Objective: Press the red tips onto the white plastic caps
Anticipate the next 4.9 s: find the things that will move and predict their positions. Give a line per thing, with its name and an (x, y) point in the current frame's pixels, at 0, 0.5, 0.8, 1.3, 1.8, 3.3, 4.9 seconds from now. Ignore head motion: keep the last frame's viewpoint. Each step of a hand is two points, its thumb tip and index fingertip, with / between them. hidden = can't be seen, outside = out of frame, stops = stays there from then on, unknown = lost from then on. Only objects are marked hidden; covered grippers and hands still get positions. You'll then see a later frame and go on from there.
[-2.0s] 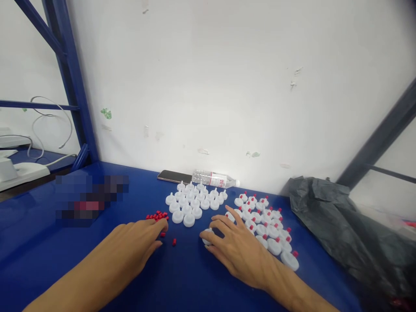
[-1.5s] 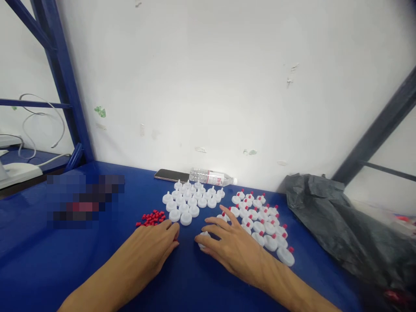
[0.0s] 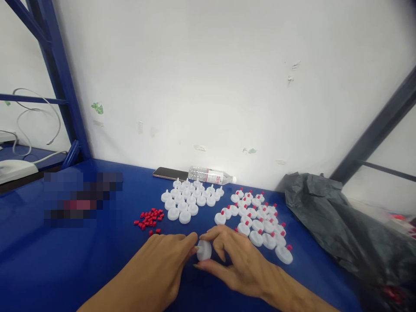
white plastic cap: (203, 250) (200, 255) (200, 254) (198, 252) (199, 244) hidden (218, 223)
white plastic cap: hidden hidden hidden hidden hidden (200, 226) (196, 238)
small red tip: (194, 249) (193, 250) (194, 250) (197, 244) (201, 236) hidden (220, 217)
left hand: (184, 254)/(191, 258) (178, 261)/(190, 258) (176, 262)/(190, 258) (183, 258)/(197, 244) (149, 225)/(152, 232) (169, 226)/(172, 232) unknown
right hand: (202, 264)/(221, 263) (196, 268)/(216, 269) (197, 268)/(214, 271) (196, 262)/(208, 264) (199, 253)/(196, 238) (201, 230)/(192, 222) (200, 245)/(197, 248)

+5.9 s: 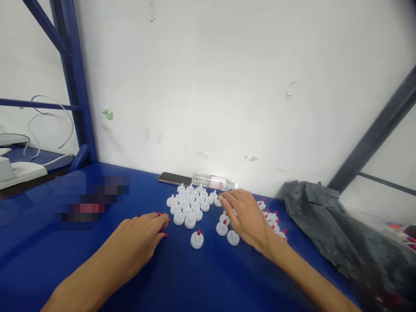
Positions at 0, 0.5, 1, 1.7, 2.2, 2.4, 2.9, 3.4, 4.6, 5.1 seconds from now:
white plastic cap: (218, 202) (218, 199) (215, 210) (209, 237) (209, 238) (210, 237) (209, 242) (212, 226) stops
white plastic cap: (224, 197) (224, 197) (224, 197) (224, 197) (224, 197) (224, 197) (224, 197) (224, 197) hidden (202, 213)
small red tip: hidden hidden (187, 233) (195, 234) (196, 233) (198, 234) (205, 226) (212, 217) stops
left hand: (157, 232)/(161, 234) (165, 226)/(168, 232) (187, 232)/(193, 237) (192, 235)/(199, 238) (193, 234)/(198, 241) (192, 234)/(194, 247) (196, 239)/(193, 256) (173, 221)/(166, 238) (167, 220)/(169, 225) (181, 215)/(186, 217)
right hand: (223, 201)/(217, 202) (218, 200)/(217, 200) (209, 246)/(195, 244) (212, 247)/(203, 242) (212, 248)/(207, 248) (214, 247)/(210, 251) (217, 250)/(212, 260) (214, 234)/(205, 227) unknown

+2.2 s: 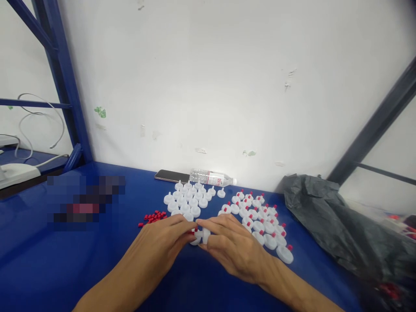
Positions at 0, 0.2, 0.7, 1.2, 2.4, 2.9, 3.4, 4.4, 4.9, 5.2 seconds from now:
white plastic cap: (205, 235) (207, 234) (206, 239) (209, 223) stops
white plastic cap: (221, 193) (221, 193) (221, 193) (221, 193) hidden (198, 210) (195, 218) (191, 216) (218, 189) (219, 191)
small red tip: (193, 231) (196, 231) (202, 223) (209, 214) stops
small red tip: hidden hidden hidden hidden hidden (172, 211) (182, 219) hidden hidden hidden
left hand: (189, 232)/(195, 239) (189, 231)/(191, 244) (193, 236)/(191, 254) (170, 219)/(162, 237) (163, 218)/(165, 223) (177, 213)/(182, 215) (182, 218)/(184, 227) (179, 217)/(172, 240) unknown
right hand: (208, 245)/(203, 246) (211, 244)/(206, 248) (214, 247)/(209, 258) (211, 231)/(202, 224) unknown

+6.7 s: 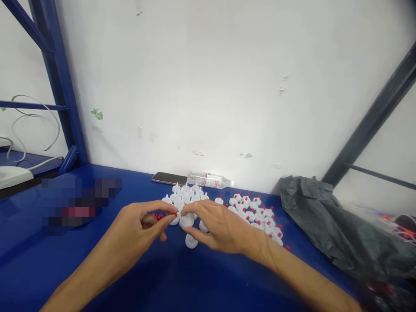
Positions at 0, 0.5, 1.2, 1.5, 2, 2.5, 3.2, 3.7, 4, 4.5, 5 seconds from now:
white plastic cap: (187, 220) (184, 213) (188, 221) (189, 222) (215, 180) (228, 194) stops
white plastic cap: (205, 198) (205, 198) (205, 198) (205, 198) (205, 198) (205, 198) (205, 199) (211, 191) (196, 211) (189, 219) (185, 218)
small red tip: hidden hidden hidden hidden hidden hidden (138, 228) (152, 224) (161, 222) (177, 217) (176, 218)
left hand: (177, 214)/(173, 214) (176, 215)/(176, 225) (175, 217)/(169, 242) (176, 218)/(165, 246) (162, 208)/(159, 181) (146, 216)/(151, 204) (137, 228)/(139, 231) (140, 221)/(141, 229) (164, 214)/(161, 218) (182, 216)/(178, 220) (181, 215)/(179, 224)
right hand: (186, 233)/(179, 218) (188, 226)/(182, 219) (209, 229)/(192, 242) (199, 228)/(189, 244) (222, 185)/(210, 178) (224, 190)/(224, 192) (208, 205)/(201, 199) (207, 198)/(205, 192) (198, 214)/(190, 210) (192, 228)/(181, 224) (198, 226)/(185, 229)

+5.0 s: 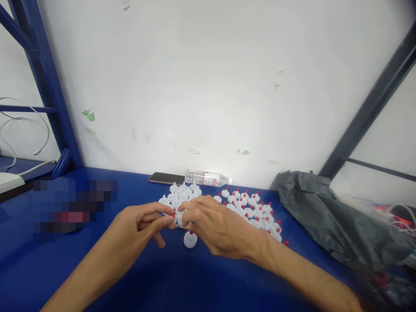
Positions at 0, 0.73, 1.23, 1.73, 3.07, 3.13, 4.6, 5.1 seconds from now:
white plastic cap: (181, 218) (182, 221) (211, 186) (214, 193) stops
white plastic cap: (198, 203) (198, 203) (198, 203) (198, 203) (193, 212) (190, 215) (189, 209) (211, 200)
small red tip: (173, 218) hidden hidden hidden (215, 189) stops
left hand: (176, 216)/(175, 225) (170, 219)/(161, 246) (152, 223)/(157, 225) (154, 226)/(160, 230) (164, 217)/(171, 216) (166, 216)/(175, 214) (162, 217)/(169, 216) (144, 228)/(147, 231)
right hand: (195, 226)/(180, 230) (190, 232)/(172, 237) (212, 188)/(208, 188) (212, 191)/(213, 193) (194, 216)/(189, 213) (191, 222)/(185, 220) (196, 218)/(180, 218) (209, 205)/(206, 201)

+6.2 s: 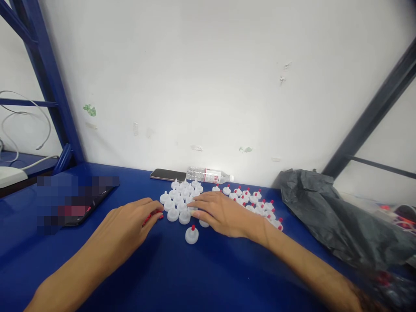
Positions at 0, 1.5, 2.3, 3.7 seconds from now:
white plastic cap: (193, 209) (186, 214) (199, 197) hidden
left hand: (158, 213)/(162, 216) (177, 217)/(171, 237) (138, 210)/(140, 213) (172, 215)/(176, 217)
right hand: (194, 214)/(189, 209) (199, 219)/(188, 231) (202, 200)/(193, 196) (185, 229)/(185, 230)

